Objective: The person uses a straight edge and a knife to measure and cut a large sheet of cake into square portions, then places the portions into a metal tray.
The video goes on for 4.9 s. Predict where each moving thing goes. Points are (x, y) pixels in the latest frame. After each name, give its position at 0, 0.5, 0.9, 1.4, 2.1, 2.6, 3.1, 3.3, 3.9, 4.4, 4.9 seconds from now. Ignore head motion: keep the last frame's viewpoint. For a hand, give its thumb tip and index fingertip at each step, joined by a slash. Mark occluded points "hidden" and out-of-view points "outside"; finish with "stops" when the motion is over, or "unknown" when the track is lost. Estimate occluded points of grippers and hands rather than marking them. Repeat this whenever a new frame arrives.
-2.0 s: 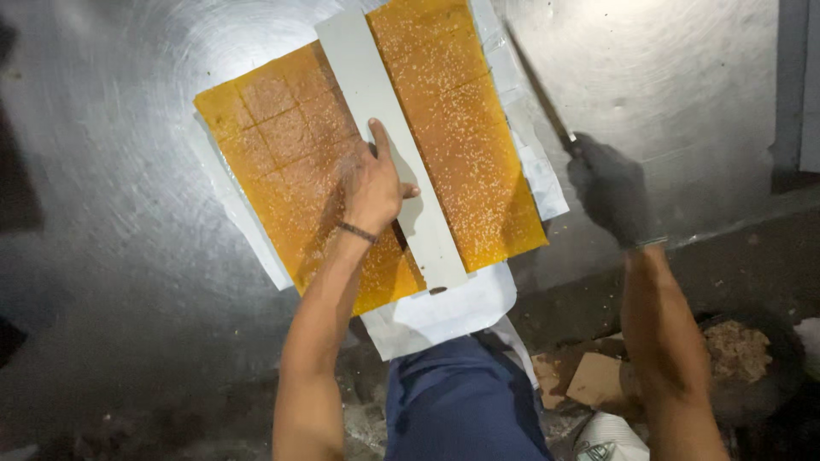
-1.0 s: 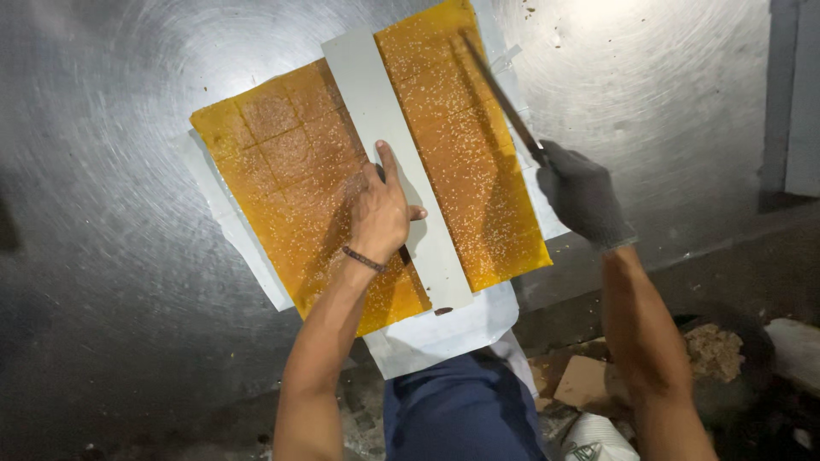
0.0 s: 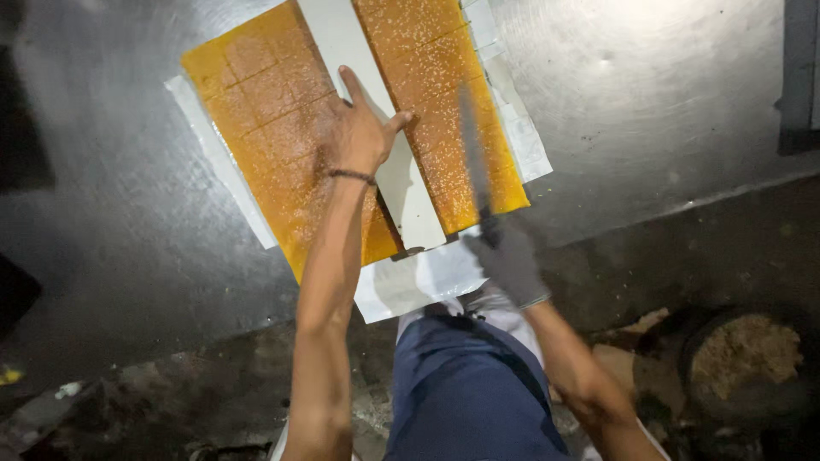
white straight edge: (372, 115) (377, 112) (389, 97) (387, 86) (385, 87) (394, 95) (399, 105) (395, 107) (386, 114) (383, 108) (383, 117)
long knife with dark handle: (478, 179) (480, 177) (481, 166) (472, 162) (470, 157) (472, 156) (469, 156) (464, 160) (409, 73) (386, 35) (390, 52)
left hand: (406, 118)/(336, 68) (412, 100)/(336, 53) (427, 91)/(354, 45) (430, 83)/(358, 38) (426, 81)/(354, 39) (431, 81)/(365, 42) (406, 90)/(402, 79) (400, 87)/(397, 78) (404, 138)/(353, 67) (374, 132)/(355, 68) (369, 133)/(357, 67)
right hand: (466, 237)/(484, 232) (435, 238)/(440, 241) (439, 225)/(446, 226) (435, 220)/(441, 227) (437, 217)/(447, 222) (436, 218)/(446, 229) (437, 217)/(448, 222) (435, 219)/(450, 222) (420, 134)/(427, 91) (398, 100)/(410, 59) (394, 94)/(403, 50)

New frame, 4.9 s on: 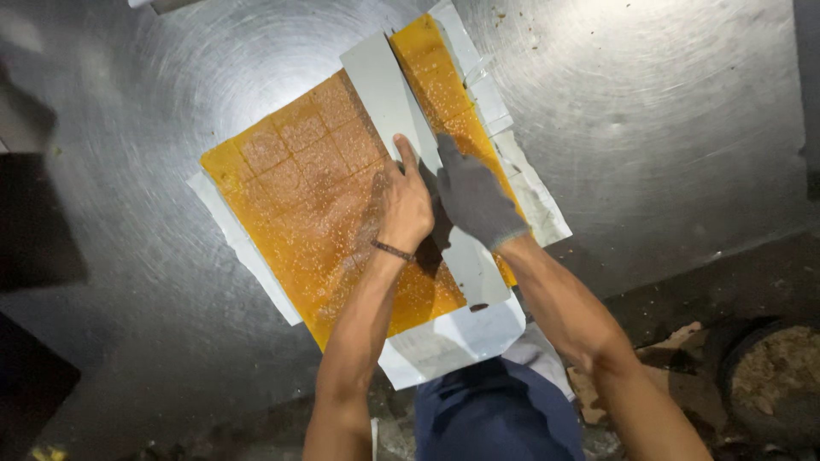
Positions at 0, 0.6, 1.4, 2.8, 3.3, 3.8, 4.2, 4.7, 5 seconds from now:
white straight edge: (424, 173) (425, 159) (418, 154) (442, 172) (420, 164) (416, 118) (432, 125) (426, 163) (395, 167)
long knife with dark handle: (425, 118) (436, 124) (480, 202) (521, 271) (544, 273) (419, 54) (442, 82) (564, 382) (607, 397)
left hand: (413, 190)/(393, 132) (412, 179)/(385, 120) (418, 164)/(360, 104) (408, 162)/(356, 103) (413, 156)/(350, 96) (393, 133)/(370, 78) (407, 140)/(369, 83) (423, 144)/(360, 85) (413, 124)/(347, 84)
right hand: (435, 155)/(437, 112) (436, 162)/(440, 132) (460, 230)/(462, 197) (494, 303)/(494, 272) (527, 319)/(527, 282) (422, 107)/(428, 69) (426, 126)/(427, 99) (559, 403)/(559, 362) (585, 391)/(594, 347)

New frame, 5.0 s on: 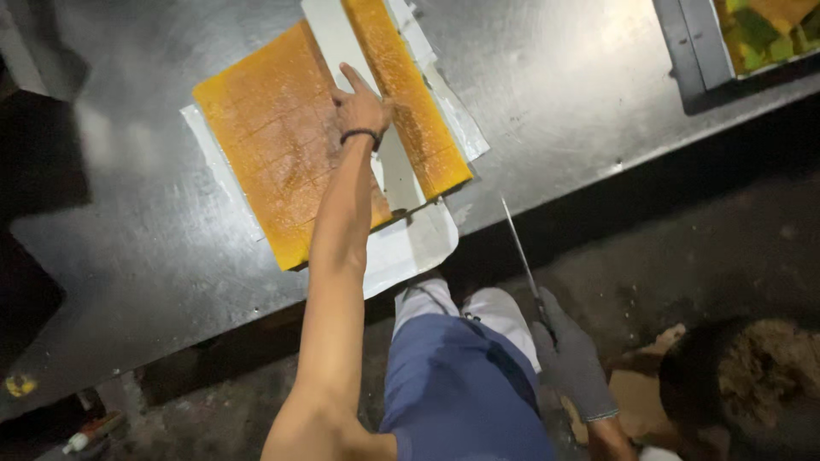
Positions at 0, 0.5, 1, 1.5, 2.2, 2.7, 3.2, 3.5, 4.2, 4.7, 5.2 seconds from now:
white straight edge: (363, 96) (163, 250) (70, 314) (42, 263) stops
long knife with dark handle: (528, 271) (255, 239) (54, 282) (64, 239) stops
large sesame-topped cake sheet: (327, 128) (327, 128) (327, 128) (327, 128) (353, 113) (347, 113) (317, 151) stops
white plastic liner sheet: (407, 247) (407, 247) (407, 247) (407, 247) (402, 230) (406, 240) (373, 258) stops
left hand: (392, 97)/(336, 58) (237, 253)/(186, 239) (151, 304)/(110, 302) (222, 198)/(203, 183) (242, 161)/(238, 160) (228, 170)/(238, 180) (126, 147)/(125, 154) outside outside (470, 200)/(466, 175) (554, 177)/(539, 155)
right hand: (537, 326)/(547, 291) (368, 285)/(363, 250) (177, 295)/(157, 273) (424, 77)/(435, 43) (430, 55)/(431, 8) (421, 50)/(423, 8) (382, 72)/(396, 30) (446, 75)/(474, 41) (492, 150)/(522, 133) (617, 135)/(621, 118) (670, 141)/(674, 144)

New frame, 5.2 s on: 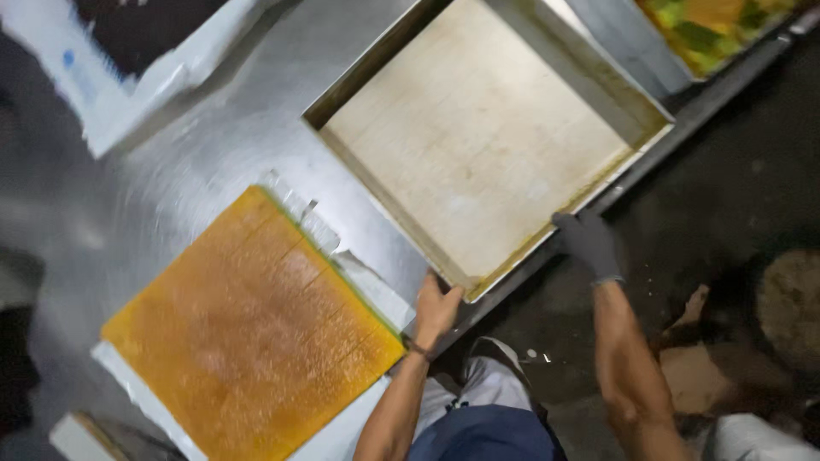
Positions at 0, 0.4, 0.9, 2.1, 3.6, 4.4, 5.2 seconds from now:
square metal tray: (484, 138) (475, 173) stops
left hand: (459, 286)/(442, 264) (443, 407)/(434, 369) outside outside outside outside (343, 446)/(347, 414)
right hand: (556, 218)/(562, 215) (544, 296)/(543, 288) (396, 330)/(413, 299) (403, 263)/(387, 240) (482, 246)/(487, 237) (415, 262)/(407, 242) (348, 312)/(367, 286)

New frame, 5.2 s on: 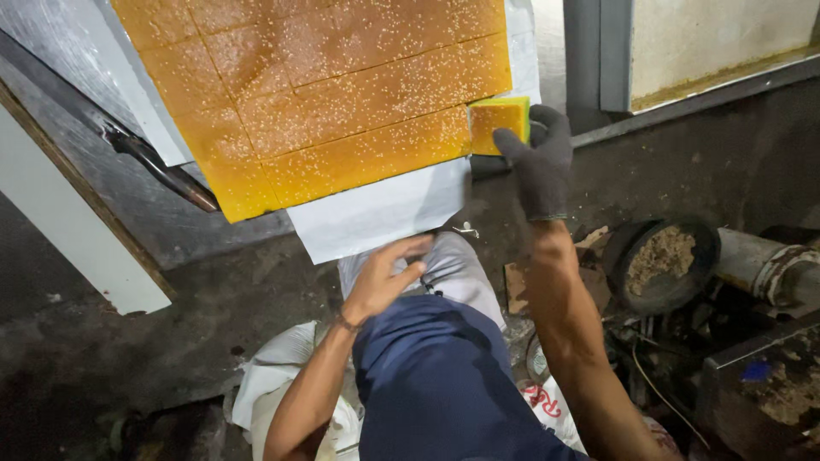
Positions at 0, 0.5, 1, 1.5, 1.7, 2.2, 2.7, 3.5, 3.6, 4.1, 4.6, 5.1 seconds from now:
square yellow-green cake piece: (498, 125) (416, 165) (392, 156) (636, 85) (647, 68) (620, 85) (643, 66) stops
square yellow-green cake piece: hidden (467, 128) (491, 131) (732, 62) (665, 53) (646, 67) (654, 74) stops
square yellow-green cake piece: hidden hidden hidden hidden hidden hidden hidden (384, 154) (333, 200) (285, 220) (588, 130) (687, 31)
square yellow-green cake piece: hidden hidden hidden hidden hidden hidden hidden (311, 151) (311, 151) (353, 149) (731, 90) (684, 30)
left hand: (421, 266)/(426, 237) (392, 184)/(375, 137) (406, 202)/(357, 136) (620, 135)/(633, 42) (636, 101)/(651, 31) (622, 104)/(619, 41) (621, 149)/(623, 76) (342, 226)/(328, 186) (297, 243)/(293, 193) (324, 265)/(252, 217) (571, 176)/(579, 90) (660, 75)/outside
right hand: (504, 132)/(529, 109) (496, 137)/(521, 107) (485, 150)/(528, 111) (725, 69)/(748, 40) (667, 41)/(671, 19) (644, 75)/(628, 38) (731, 90)/(755, 47) (384, 184)/(423, 129) (365, 198)/(387, 141) (360, 174)/(392, 122) (713, 107)/(749, 67) (684, 29)/(686, 5)

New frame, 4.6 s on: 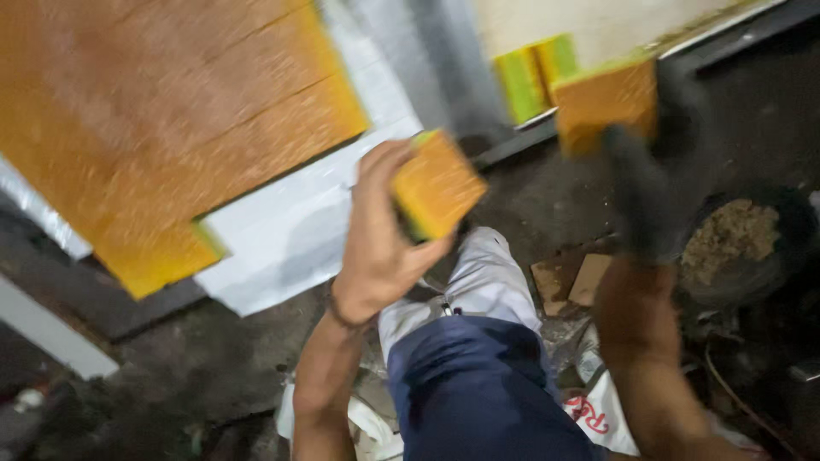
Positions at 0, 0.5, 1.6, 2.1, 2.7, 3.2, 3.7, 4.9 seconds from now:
square yellow-green cake piece: (437, 184) (571, 31) hidden hidden (569, 130) stops
square yellow-green cake piece: (606, 105) (586, 21) hidden hidden (601, 115) stops
square yellow-green cake piece: (138, 269) (138, 269) (138, 269) (146, 263) (162, 272) (307, 188) (638, 48) (641, 109)
square yellow-green cake piece: (188, 248) (188, 248) (188, 248) (202, 244) (437, 226) (722, 80) (641, 54) (670, 96)
left hand: (442, 229)/(401, 151) (566, 80)/outside (207, 295)/(174, 285) (169, 273)/(137, 269) (167, 286)/(154, 278) (310, 224)/(246, 196) (626, 73)/(601, 44) (364, 247)/(354, 217)
right hand: (598, 124)/(630, 70) (584, 21)/outside (340, 257)/(339, 217) (212, 250)/(231, 210) (444, 239)/(458, 190) (708, 101)/(779, 43) (626, 76)/(650, 25) (417, 223)/(420, 184)

